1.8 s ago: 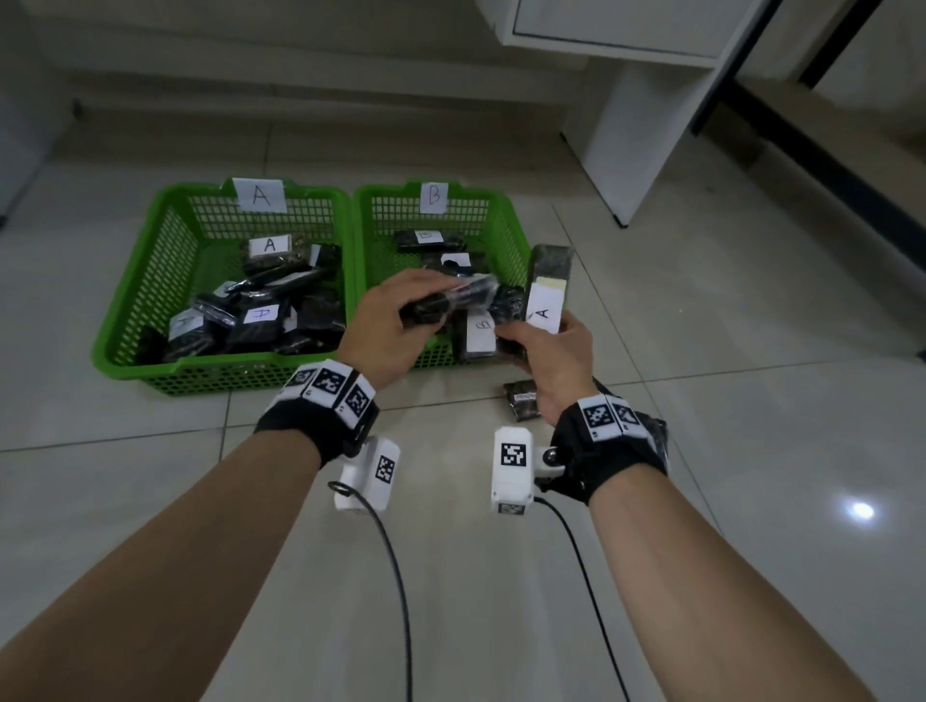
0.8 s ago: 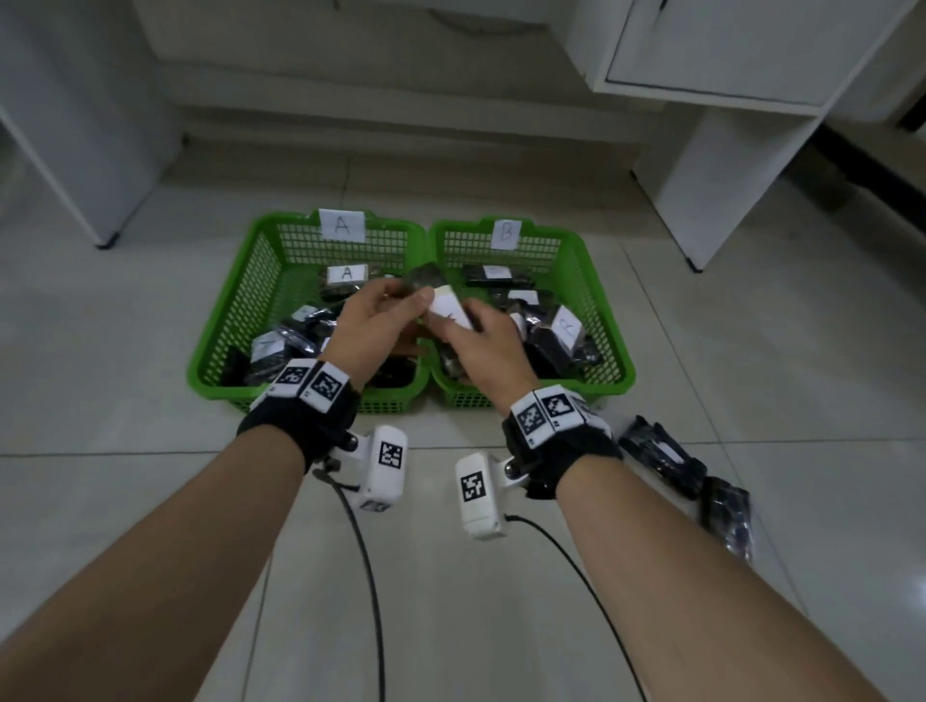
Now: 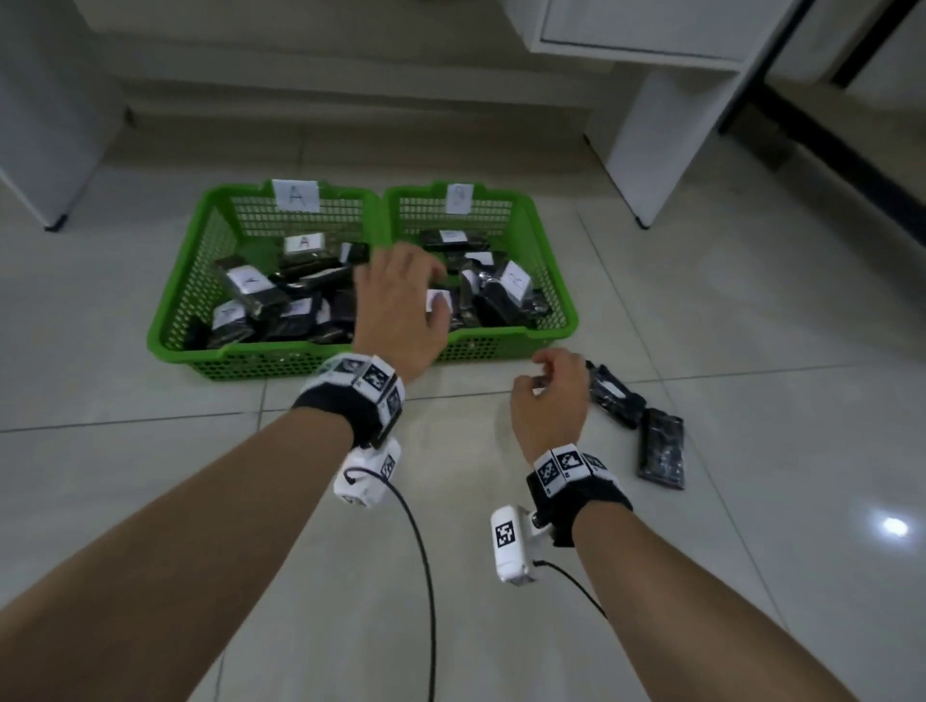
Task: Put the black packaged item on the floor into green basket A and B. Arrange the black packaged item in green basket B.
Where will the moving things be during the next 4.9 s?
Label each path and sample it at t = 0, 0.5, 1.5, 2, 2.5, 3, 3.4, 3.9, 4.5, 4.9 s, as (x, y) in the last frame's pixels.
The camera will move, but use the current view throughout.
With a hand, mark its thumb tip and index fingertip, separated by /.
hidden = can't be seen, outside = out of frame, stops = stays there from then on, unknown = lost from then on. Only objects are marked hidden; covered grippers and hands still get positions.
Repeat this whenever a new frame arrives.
small black packet: (546, 393) (553, 394) (350, 225) (328, 245) (310, 260) stops
crinkled black packet labelled B: (615, 394) (605, 375) (476, 254) hidden hidden hidden hidden hidden hidden hidden
flat glossy black packet labelled B: (661, 447) (661, 447) (661, 447) (661, 447) (654, 410) (474, 256) (439, 245) (430, 211) (418, 211) (428, 225)
left hand: (450, 306)/(449, 292) (560, 410)/(552, 383) (343, 234)/(351, 216) (371, 250)/(358, 244) (542, 317)/(537, 329) (449, 234)/(441, 219) (407, 239)/(419, 224) (413, 214)/(405, 195) (393, 208)/(388, 192) (403, 222)/(395, 207)
right hand: (533, 387)/(540, 366) (612, 388)/(610, 379) (475, 259)/(484, 237) (503, 295)/(511, 287) (645, 425)/(656, 419) (483, 257)/(500, 248) (456, 250)/(463, 221) (469, 211)/(463, 181) (483, 279)/(486, 272) (500, 263)/(506, 241)

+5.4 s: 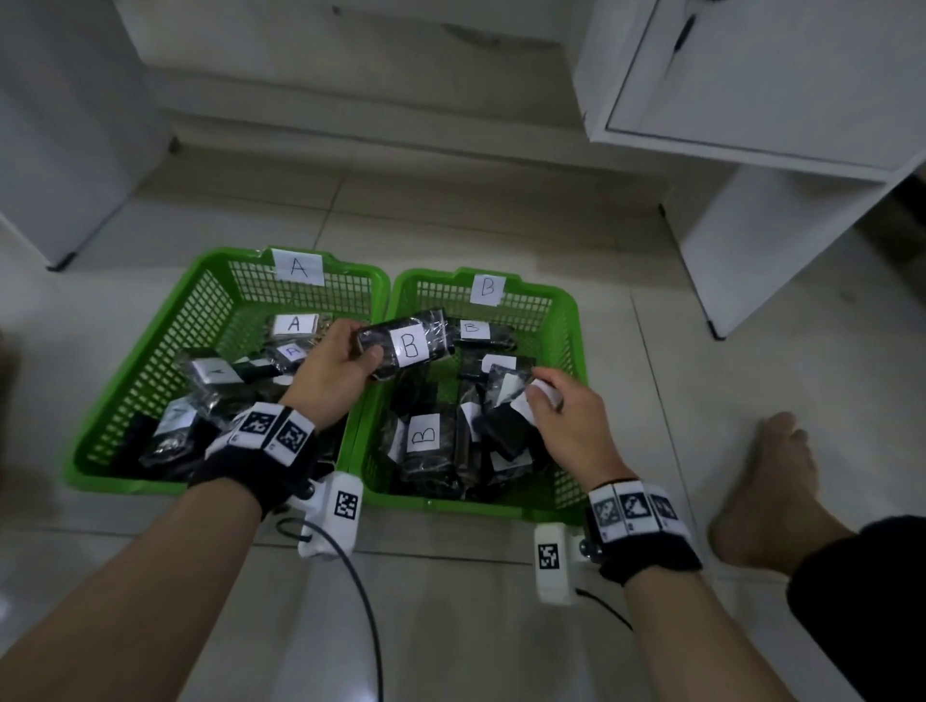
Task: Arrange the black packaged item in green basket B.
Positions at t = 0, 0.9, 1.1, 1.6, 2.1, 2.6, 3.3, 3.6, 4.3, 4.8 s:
flat glossy black packet labelled B: (405, 343) (434, 301) (433, 301) (431, 298) (454, 319) (460, 331) hidden hidden hidden hidden
slim black packet labelled B: (477, 333) (479, 331) (467, 338) (460, 344) (521, 323) (525, 315) (460, 334) (456, 335) (461, 330) (451, 344)
black packet with white label: (496, 365) (496, 365) (496, 365) (496, 365) (496, 365) (496, 365) (496, 365) (496, 365) (512, 350) (511, 336)
left hand: (378, 348)/(372, 340) (414, 295)/(421, 279) (413, 294)/(418, 276) (409, 295)/(412, 276) (438, 309)/(445, 294) (436, 349)/(436, 349) (458, 317)/(469, 303) (441, 362)/(449, 326) (448, 355)/(450, 318) (440, 362)/(451, 331)
right hand: (531, 389)/(532, 372) (491, 338)/(503, 337) (477, 329)/(492, 335) (489, 345)/(492, 338) (552, 312)/(550, 303) (555, 309)/(555, 304) (492, 315)/(494, 305) (493, 332)/(489, 321) (522, 348)/(517, 345) (526, 334)/(527, 328)

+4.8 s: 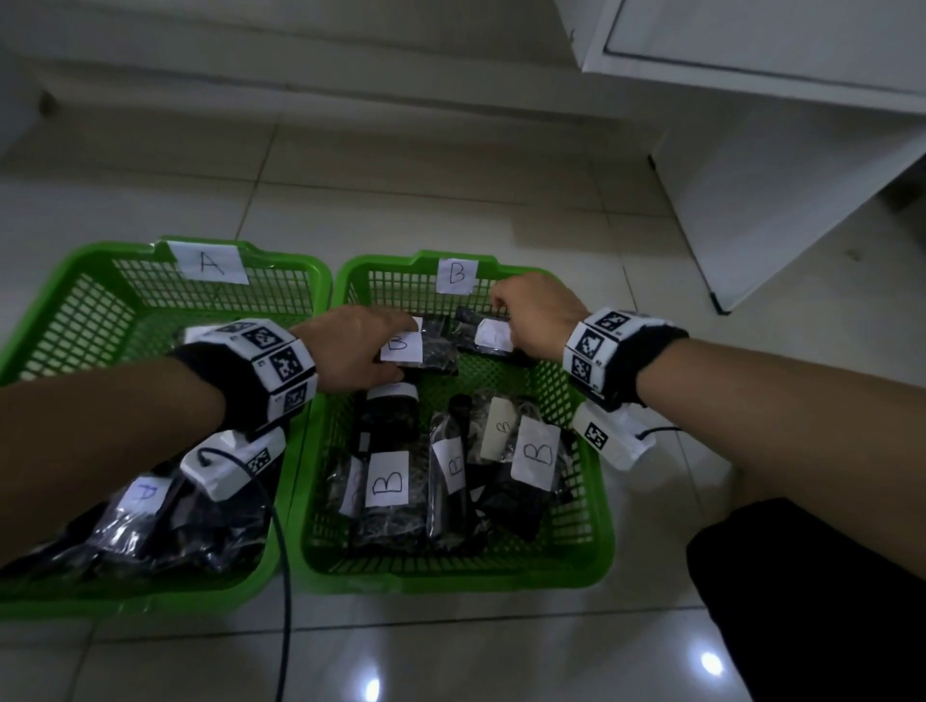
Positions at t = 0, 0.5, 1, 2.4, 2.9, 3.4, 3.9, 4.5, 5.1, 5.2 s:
black packet with large B label: (527, 472) (527, 472) (527, 472) (527, 472) (527, 472) (527, 472) (527, 472) (533, 440) (494, 428) (492, 432)
crinkled black packet labelled B: (496, 428) (496, 428) (496, 428) (496, 428) (496, 428) (496, 428) (502, 439) (491, 366) (413, 354) (404, 363)
slim black packet labelled B: (415, 347) (414, 352) (415, 354) (483, 371) (477, 374) (452, 386) (468, 398) stops
black packet with white label band: (389, 405) (389, 405) (389, 405) (389, 405) (389, 405) (388, 418) (405, 388) (395, 443) stops
left hand: (402, 374)/(414, 331) (402, 373)/(413, 330) (404, 374)/(414, 331) (394, 373)/(398, 345) (409, 387)/(388, 379) (406, 432)/(411, 370) (414, 375)/(442, 329) (400, 425)/(434, 402) (414, 338)/(419, 327) (408, 352)/(411, 338)
right hand: (507, 329)/(508, 322) (522, 355)/(509, 356) (520, 339)/(504, 338) (508, 384)/(506, 360) (483, 375)/(489, 355) (463, 410)/(471, 406) (493, 399)/(480, 398) (510, 336)/(492, 338) (460, 390)/(451, 373) (459, 392)/(449, 381)

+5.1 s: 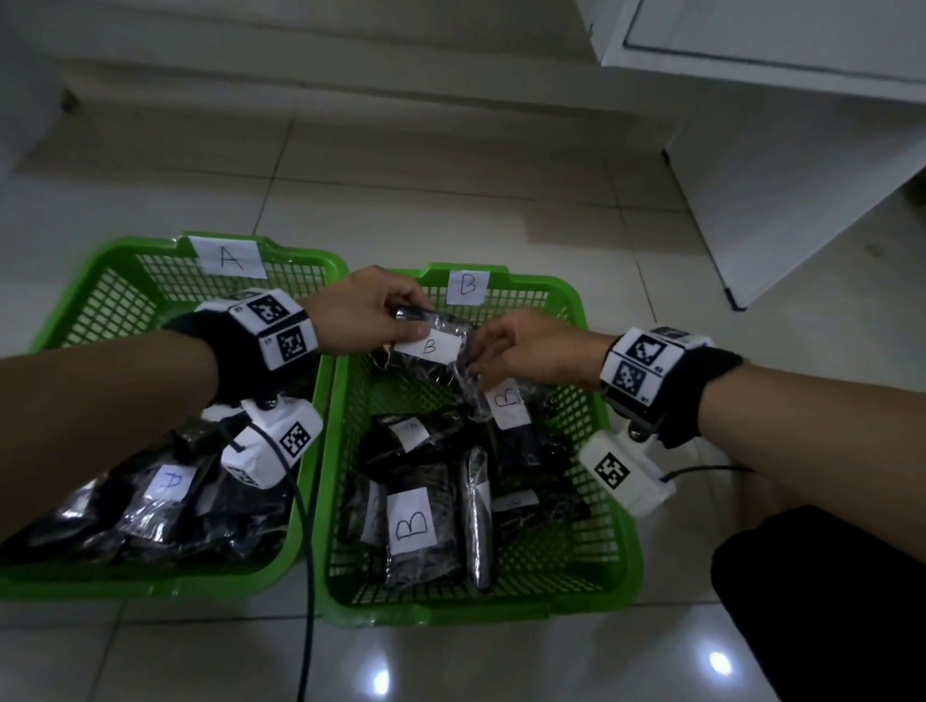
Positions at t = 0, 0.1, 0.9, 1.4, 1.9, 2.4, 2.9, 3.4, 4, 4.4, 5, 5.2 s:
black packet with large B label: (511, 420) (509, 423) (518, 411) (522, 411) (555, 401) (586, 364) (534, 398) (536, 410) (540, 415) (523, 374) (544, 371) (514, 344)
crinkled black packet labelled B: (430, 347) (421, 356) (420, 388) (395, 386) (397, 373) (395, 378) (412, 382) (399, 390) (402, 389) (412, 395) stops
left hand: (430, 332)/(434, 321) (423, 346)/(427, 331) (434, 364)/(446, 363) (443, 364)/(444, 369) (446, 345)/(441, 353) (440, 354)/(433, 366) (416, 383)/(441, 353) (445, 352)/(455, 341) (411, 362)/(410, 358) (452, 348)/(434, 359) (404, 400)/(397, 381) (432, 353)/(415, 364)
right hand: (475, 383)/(466, 367) (474, 386)/(464, 374) (452, 358)/(459, 365) (455, 362)/(456, 374) (458, 350)/(473, 370) (516, 305)/(523, 323) (481, 364)/(487, 359) (479, 386)/(486, 361) (489, 397)/(478, 370) (501, 333)/(504, 335) (526, 351)/(529, 358) (506, 316)/(510, 321)

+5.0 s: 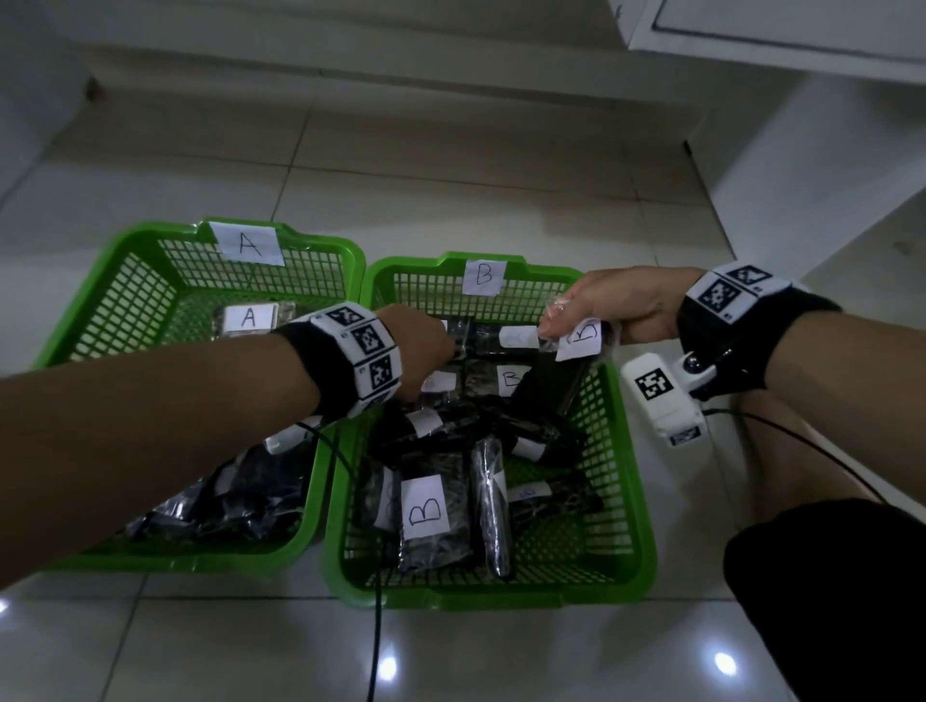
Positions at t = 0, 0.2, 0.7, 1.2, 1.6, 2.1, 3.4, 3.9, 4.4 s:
black packet with large B label: (561, 362) (531, 334) (489, 340) (490, 340) (503, 323) (504, 332) (497, 334) (497, 332) (505, 335)
left hand: (419, 389)/(412, 370) (447, 342)/(430, 353) (501, 337)/(472, 338) (501, 329)/(484, 323) (463, 352)/(477, 334) (455, 364)/(474, 329) (415, 392)/(450, 326) (432, 402)/(426, 384) (455, 399)/(446, 392)
right hand: (542, 342)/(545, 349) (523, 306)/(526, 312) (488, 321)/(507, 320) (506, 345)/(499, 320) (532, 320)/(528, 317) (539, 309)/(536, 316) (515, 358)/(520, 327) (495, 348)/(514, 326) (537, 343)/(523, 330)

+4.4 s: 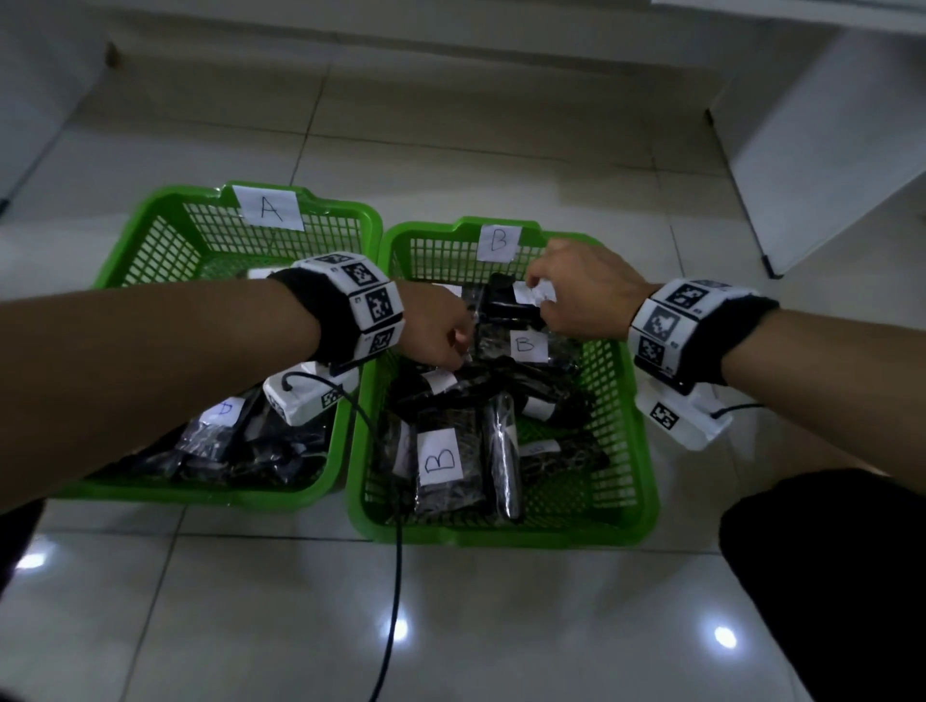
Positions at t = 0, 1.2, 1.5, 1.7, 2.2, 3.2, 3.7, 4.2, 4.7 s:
black packet with white label band: (440, 382) (448, 376) (436, 380) (444, 377) (484, 299) (506, 247) (518, 256) (523, 280) (533, 286)
rounded black packet labelled B: (541, 405) (531, 399) (546, 344) (553, 392) (545, 402) (545, 402) (545, 402) (545, 402) (532, 410)
left hand: (469, 359)/(460, 354) (449, 361)/(459, 349) (441, 331)/(457, 331) (437, 382)/(437, 353) (459, 323)/(460, 287) (494, 278)/(502, 228) (477, 258)/(477, 228) (455, 326)/(456, 325) (507, 415)/(485, 405)
right hand: (549, 307)/(535, 295) (544, 395)/(544, 381) (562, 330)/(544, 335) (554, 364)/(546, 379) (528, 326)/(524, 320) (521, 286)/(541, 266) (533, 287)/(537, 247) (547, 309)/(549, 279) (537, 433)/(518, 386)

